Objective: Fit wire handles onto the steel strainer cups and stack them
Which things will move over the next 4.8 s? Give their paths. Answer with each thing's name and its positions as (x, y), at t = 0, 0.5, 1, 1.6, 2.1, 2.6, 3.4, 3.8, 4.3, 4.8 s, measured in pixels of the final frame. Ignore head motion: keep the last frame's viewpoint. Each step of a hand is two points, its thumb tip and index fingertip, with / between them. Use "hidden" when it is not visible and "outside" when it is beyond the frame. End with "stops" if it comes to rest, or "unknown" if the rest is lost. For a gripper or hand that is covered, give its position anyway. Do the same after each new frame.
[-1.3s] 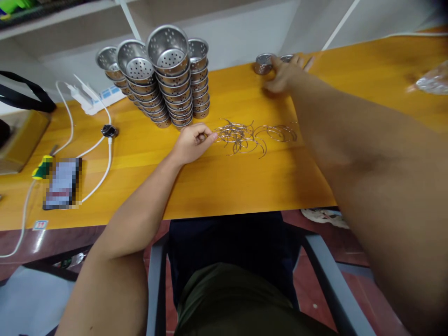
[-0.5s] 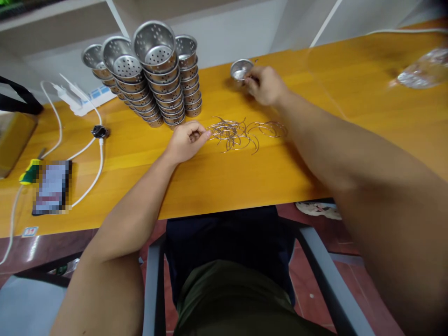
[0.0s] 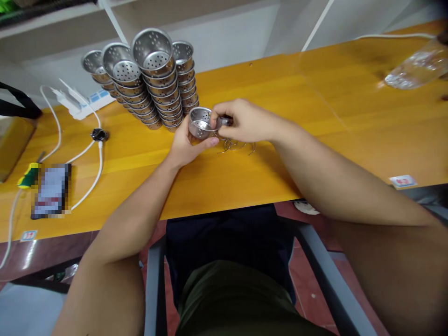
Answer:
perforated steel strainer cup: (201, 122) (201, 120) (197, 122) (212, 127) (210, 129) (211, 128) (201, 117) (206, 30) (178, 38) (179, 39)
perforated steel strainer cup: (224, 121) (237, 99) (241, 104) (247, 108) stops
left hand: (221, 142)/(206, 117) (209, 135)/(191, 110) (207, 140)/(191, 110) (219, 145)/(210, 115) (220, 146)/(209, 116) (220, 141)/(206, 119) (202, 130)/(196, 108) (203, 132)/(199, 113) (202, 131)/(199, 115) (205, 131)/(202, 117)
right hand: (212, 138)/(214, 132) (223, 112)/(221, 99) (226, 112)/(228, 103) (203, 133)/(204, 114) (208, 125)/(209, 116) (210, 114)/(216, 110) (207, 129)/(208, 117) (221, 54)/(209, 53) (200, 48)/(185, 40) (252, 106)/(248, 100)

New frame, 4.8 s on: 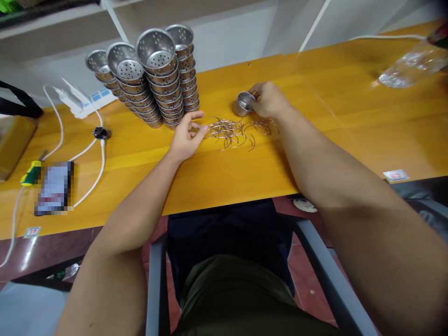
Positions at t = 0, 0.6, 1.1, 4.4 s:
perforated steel strainer cup: (244, 104) (213, 123) (209, 127) hidden
perforated steel strainer cup: (157, 52) (157, 52) (157, 52) (165, 9)
left hand: (205, 129)/(202, 115) (218, 143)/(207, 108) (213, 125)/(212, 127) (172, 53)/outside
right hand: (251, 105)/(247, 99) (210, 119)/(216, 119) (205, 116)/(204, 112) (226, 117)/(225, 117)

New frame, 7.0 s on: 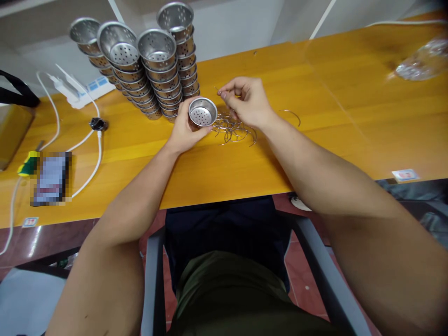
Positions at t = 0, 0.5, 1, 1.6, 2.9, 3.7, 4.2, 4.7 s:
perforated steel strainer cup: (202, 115) (204, 116) (207, 117) (203, 117) (203, 118) (200, 113) (236, 66) hidden
curved wire handle: (221, 92) (215, 102) (211, 106) (210, 118) (208, 122) (207, 115) hidden hidden
right hand: (211, 88)/(218, 96) (201, 108)/(207, 109) (203, 106)/(207, 106) (207, 130)/(214, 121) (206, 131)/(214, 120) (211, 122)/(211, 120) (239, 88)/(236, 84) unknown

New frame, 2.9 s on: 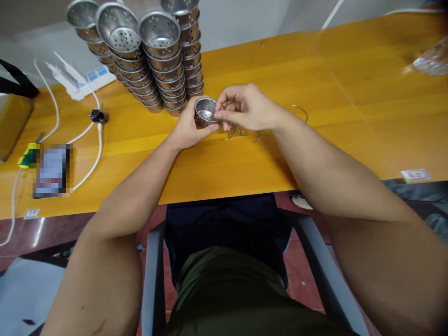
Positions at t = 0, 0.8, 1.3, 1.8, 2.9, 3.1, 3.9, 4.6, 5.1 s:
perforated steel strainer cup: (206, 111) (203, 105) (242, 56) hidden (271, 73) stops
perforated steel strainer cup: (160, 34) (160, 34) (160, 34) (160, 34) (154, 23) (156, 0) (177, 55) (228, 69) (232, 85)
perforated steel strainer cup: hidden hidden hidden hidden (163, 54) (165, 39) (186, 83) (198, 105) (200, 101)
left hand: (215, 132)/(208, 100) (213, 125)/(202, 89) (211, 126)/(202, 91) (207, 117)/(205, 102) (200, 114)/(200, 102) (200, 114)/(199, 100) (194, 111)/(182, 80) (206, 122)/(194, 92) (208, 123)/(193, 87)
right hand: (209, 125)/(217, 113) (214, 115)/(214, 113) (244, 81)/(241, 76) unknown

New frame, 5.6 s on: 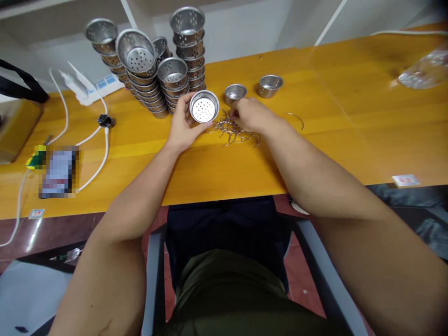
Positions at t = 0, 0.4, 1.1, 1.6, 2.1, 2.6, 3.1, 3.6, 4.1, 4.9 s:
perforated steel strainer cup: (204, 108) (202, 109) (197, 108) (198, 113) (202, 110) (199, 114) (200, 116) (208, 117) stops
curved wire handle: hidden hidden (227, 116) (226, 105) (226, 94) (223, 96) (220, 100) (220, 98) (216, 108) (213, 112)
left hand: (210, 129)/(196, 97) (210, 130)/(196, 96) (207, 130)/(191, 92) (212, 133)/(194, 98) (207, 130)/(196, 95) (214, 133)/(197, 99) (213, 134)/(199, 102) (214, 141)/(204, 105) (217, 144)/(207, 108) (217, 142)/(209, 107)
right hand: (229, 118)/(230, 122) (225, 124)/(227, 121) (226, 124)/(230, 119) (214, 114)/(227, 107) (215, 99)/(226, 99) (213, 98)/(225, 100) (209, 105)/(218, 104) (210, 103)/(218, 102) (204, 114)/(209, 109) (204, 111)/(213, 111)

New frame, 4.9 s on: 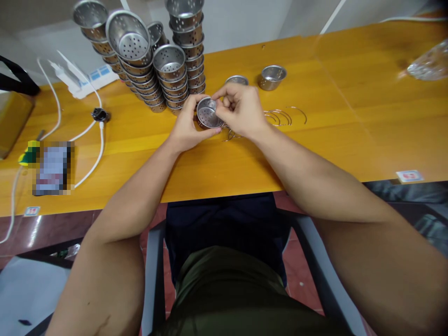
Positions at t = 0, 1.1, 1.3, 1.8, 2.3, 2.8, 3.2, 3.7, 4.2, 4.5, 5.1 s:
perforated steel strainer cup: (272, 77) (272, 77) (272, 77) (272, 77) (272, 77) (272, 77) (272, 77) (272, 77) (272, 77) (272, 77) (251, 58)
perforated steel strainer cup: (209, 113) (208, 113) (203, 113) (202, 113) (203, 114) (201, 110) (198, 108) (271, 27) (279, 65) (277, 67) (268, 40)
curved wire handle: (212, 105) (213, 106) (210, 109) (208, 118) (208, 121) (207, 115) hidden hidden hidden hidden hidden
left hand: (217, 137)/(208, 100) (221, 138)/(210, 99) (215, 125)/(208, 105) (214, 136)/(205, 102) (215, 134)/(205, 100) (214, 127)/(201, 97) (214, 124)/(199, 93) (211, 122)/(198, 89) (209, 120)/(201, 94) (209, 121)/(202, 97) (211, 122)/(203, 97)
right hand: (203, 105)/(212, 105) (202, 105)/(213, 102) (199, 108)/(212, 108) (199, 125)/(216, 116) (200, 129)/(215, 120) (202, 119)/(212, 106) (203, 128)/(208, 118) (266, 61)/(262, 55) (278, 78)/(277, 80) (274, 82)/(273, 79) (253, 76)/(259, 68)

